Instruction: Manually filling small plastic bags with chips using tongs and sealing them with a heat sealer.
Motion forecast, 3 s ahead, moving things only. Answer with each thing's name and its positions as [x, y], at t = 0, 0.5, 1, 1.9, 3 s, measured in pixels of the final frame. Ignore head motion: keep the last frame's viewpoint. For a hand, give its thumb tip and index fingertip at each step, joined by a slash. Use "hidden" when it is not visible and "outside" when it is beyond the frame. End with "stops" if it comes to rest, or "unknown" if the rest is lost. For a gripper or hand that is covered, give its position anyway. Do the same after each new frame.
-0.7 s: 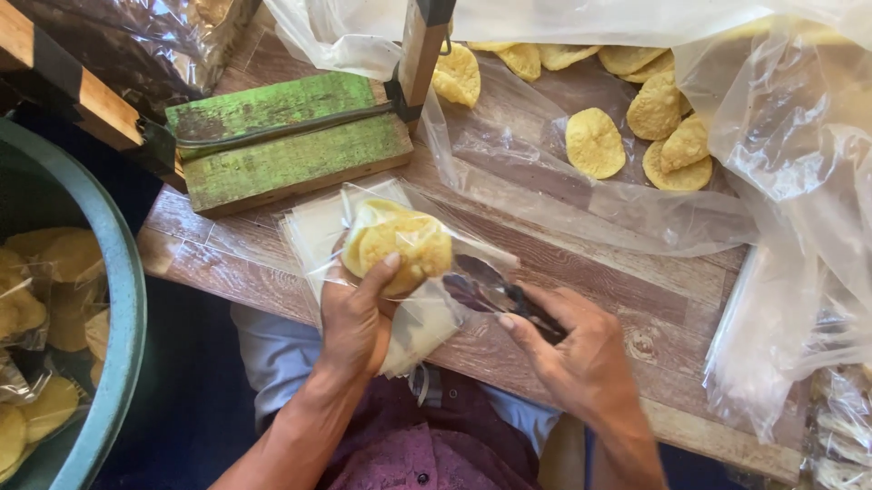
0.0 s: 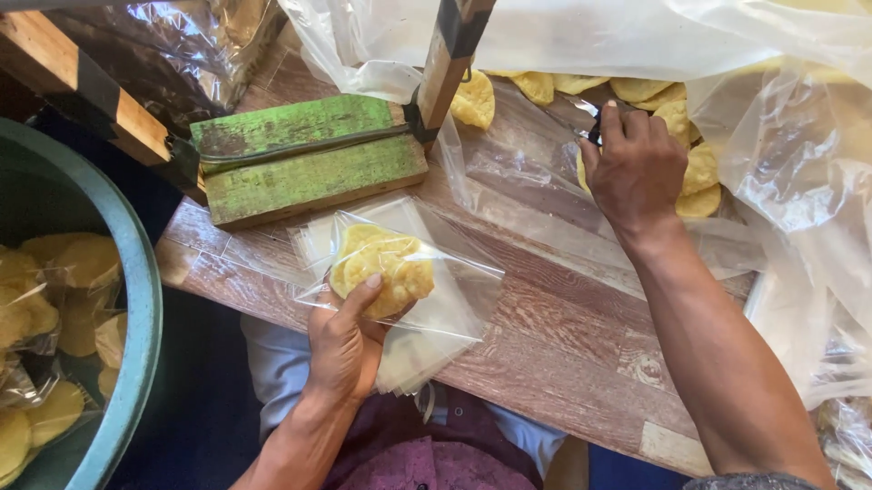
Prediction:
small clear plastic bag of chips: [395, 272] [402, 276] [399, 262] [399, 238] [401, 239]
metal tongs with black handle: [594, 127] [595, 106] [631, 193] [592, 323] [565, 325]
round yellow chip: [534, 87] [556, 82] [571, 141] [551, 273] [526, 274]
left hand: [380, 275]/[363, 248] [387, 286]/[378, 249] [351, 255]/[371, 232] [351, 252]/[367, 212] [362, 260]/[374, 220]
right hand: [586, 144]/[611, 110] [581, 113]/[607, 99] [632, 198]/[649, 189] [593, 350]/[606, 328] [563, 351]/[580, 326]

